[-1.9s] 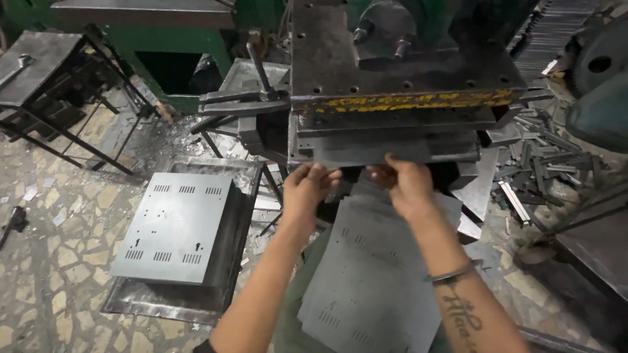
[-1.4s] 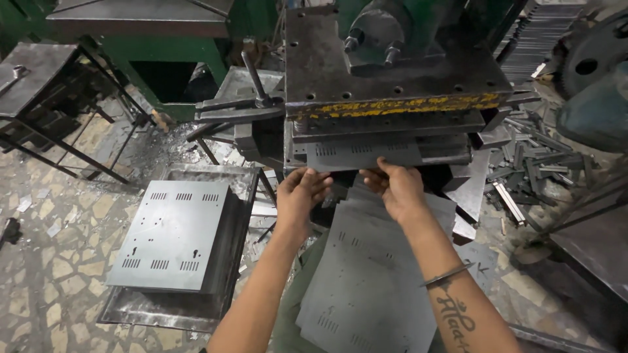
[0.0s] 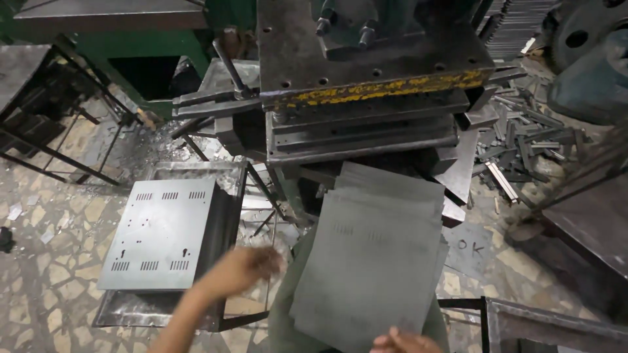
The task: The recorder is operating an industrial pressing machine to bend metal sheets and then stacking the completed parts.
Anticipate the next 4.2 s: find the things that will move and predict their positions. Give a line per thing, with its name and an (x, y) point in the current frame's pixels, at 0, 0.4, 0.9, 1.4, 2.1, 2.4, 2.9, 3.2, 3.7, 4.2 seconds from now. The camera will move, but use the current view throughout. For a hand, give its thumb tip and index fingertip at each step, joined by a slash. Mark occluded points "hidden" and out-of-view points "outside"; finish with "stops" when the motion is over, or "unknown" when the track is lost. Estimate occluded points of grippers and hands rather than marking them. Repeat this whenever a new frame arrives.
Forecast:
slotted grey metal sheet: (161, 232) (158, 235) (178, 251) (204, 243) (378, 138) (378, 130) (350, 140) (347, 139) (351, 140) (362, 162)
left hand: (273, 265)/(274, 267) (148, 233)/(127, 234) (140, 287)/(116, 297) (143, 300)/(155, 292) (328, 159)/(331, 161) (326, 154)/(332, 155) (297, 162)/(300, 161) (295, 163)/(299, 162) (298, 160)/(302, 158) (306, 206)/(306, 197)

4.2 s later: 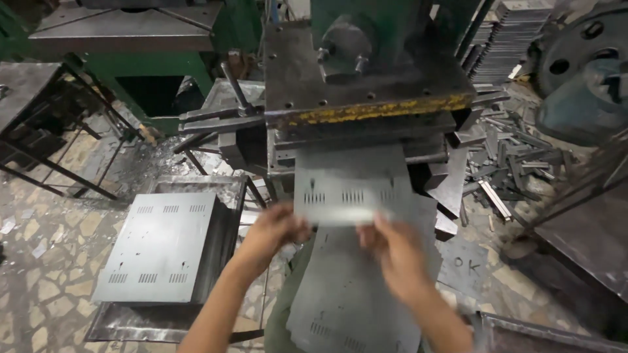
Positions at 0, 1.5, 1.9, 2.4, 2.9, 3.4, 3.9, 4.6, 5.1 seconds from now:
bundle of slotted metal sheets: hidden (368, 303) (376, 312) outside (381, 306) (394, 268) (372, 261) (369, 287) (384, 239)
left hand: (300, 221)/(300, 213) (330, 246)/(325, 230) (327, 270)/(314, 247) (310, 352)/(303, 323) (331, 265)/(323, 260) (352, 281)/(323, 184) (332, 265)/(331, 243) (314, 273)/(320, 256) (328, 255)/(314, 236)
right hand: (376, 216)/(366, 227) (447, 290)/(449, 275) (450, 337)/(468, 313) outside (431, 317)/(438, 312) (421, 296)/(473, 229) (424, 287)/(435, 268) (430, 312)/(441, 287) (472, 302)/(476, 297)

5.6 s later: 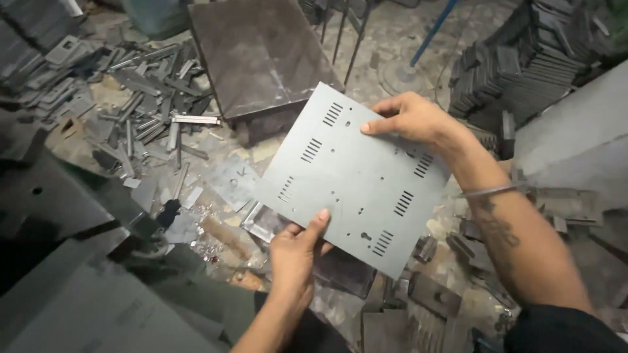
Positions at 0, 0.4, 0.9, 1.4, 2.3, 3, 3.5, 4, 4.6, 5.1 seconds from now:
bundle of slotted metal sheets: (355, 178) (341, 188) (334, 194) (347, 191) (352, 185) (349, 191) outside stops
left hand: (320, 216)/(323, 226) (320, 231)/(324, 239) (335, 241)/(340, 247) (279, 180)/(273, 184) (267, 209)/(278, 217) (340, 242)/(351, 242) (162, 331)/(177, 315) outside outside outside
right hand: (367, 136)/(363, 124) (361, 161)/(366, 160) (363, 158)/(365, 165) (394, 224)/(393, 227) (387, 169)/(393, 164) (361, 158)/(365, 164) (255, 250)/(243, 246) (159, 298)/(161, 278) (165, 297)/(162, 270) (259, 352)/(237, 327)

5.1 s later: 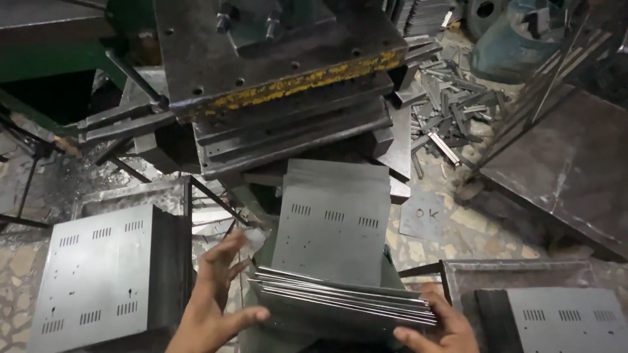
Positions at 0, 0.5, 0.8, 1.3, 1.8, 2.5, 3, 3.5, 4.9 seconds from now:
bundle of slotted metal sheets: (341, 309) (337, 290) (341, 250) (345, 255) (350, 234) (344, 230) (347, 218) (589, 328) outside
left hand: (269, 314)/(248, 255) (286, 264)/(278, 252) (273, 256)/(255, 231) (302, 272)/(258, 166) (306, 242)/(278, 173) (291, 236)/(289, 219) (296, 231)/(279, 226) (480, 296)/(454, 287) (491, 285)/(481, 254)
right hand: (400, 335)/(403, 303) (383, 288)/(385, 287) (396, 260)/(408, 240) (368, 266)/(421, 185) (368, 241)/(405, 190) (380, 243)/(382, 226) (382, 225)/(386, 226) (569, 294)/(580, 296) outside

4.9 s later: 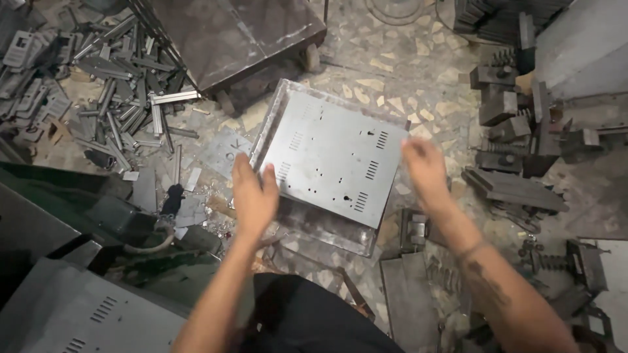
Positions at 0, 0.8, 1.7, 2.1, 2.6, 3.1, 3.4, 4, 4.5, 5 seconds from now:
bundle of slotted metal sheets: (336, 157) (335, 128) (345, 139) (337, 139) outside stops
bundle of slotted metal sheets: hidden hidden hidden hidden hidden (165, 346) (171, 343) outside outside outside
left hand: (273, 169)/(247, 158) (258, 150)/(259, 153) (345, 174)/(359, 179) (340, 201)/(349, 200) outside outside outside outside outside outside
right hand: (401, 140)/(401, 142) (375, 135)/(386, 151) (366, 107)/(374, 118) (353, 106)/(361, 93) (193, 230)/(191, 230) (130, 267)/(143, 258) (136, 271)/(151, 253) (165, 302)/(147, 271) (240, 309)/(222, 282) (145, 318)/(131, 302)

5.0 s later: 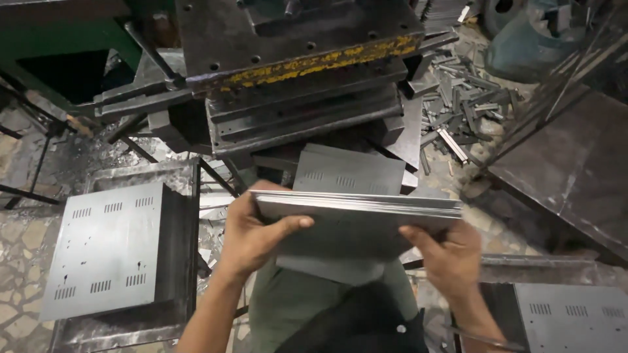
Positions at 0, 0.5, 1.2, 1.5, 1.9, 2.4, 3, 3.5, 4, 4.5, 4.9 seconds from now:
bundle of slotted metal sheets: (353, 224) (384, 218) (366, 245) (357, 255) (362, 237) (489, 291) (532, 337) (533, 340) (556, 349) (553, 340) (538, 338)
left hand: (307, 228)/(292, 205) (339, 234)/(316, 155) (306, 238)/(306, 222) (301, 249)/(302, 234) (310, 229)/(305, 213) (446, 250)/(425, 256) (503, 301)/(477, 297) (570, 344)/(508, 334) (514, 265)/(493, 253) (508, 268)/(488, 266) (487, 276)/(465, 293)
right hand: (405, 235)/(415, 221) (401, 240)/(453, 181) (418, 260)/(413, 237) (406, 269)/(411, 244) (409, 248)/(412, 235) (536, 287)/(543, 296) (598, 344)/(609, 351) (586, 327)/(582, 340) outside outside outside

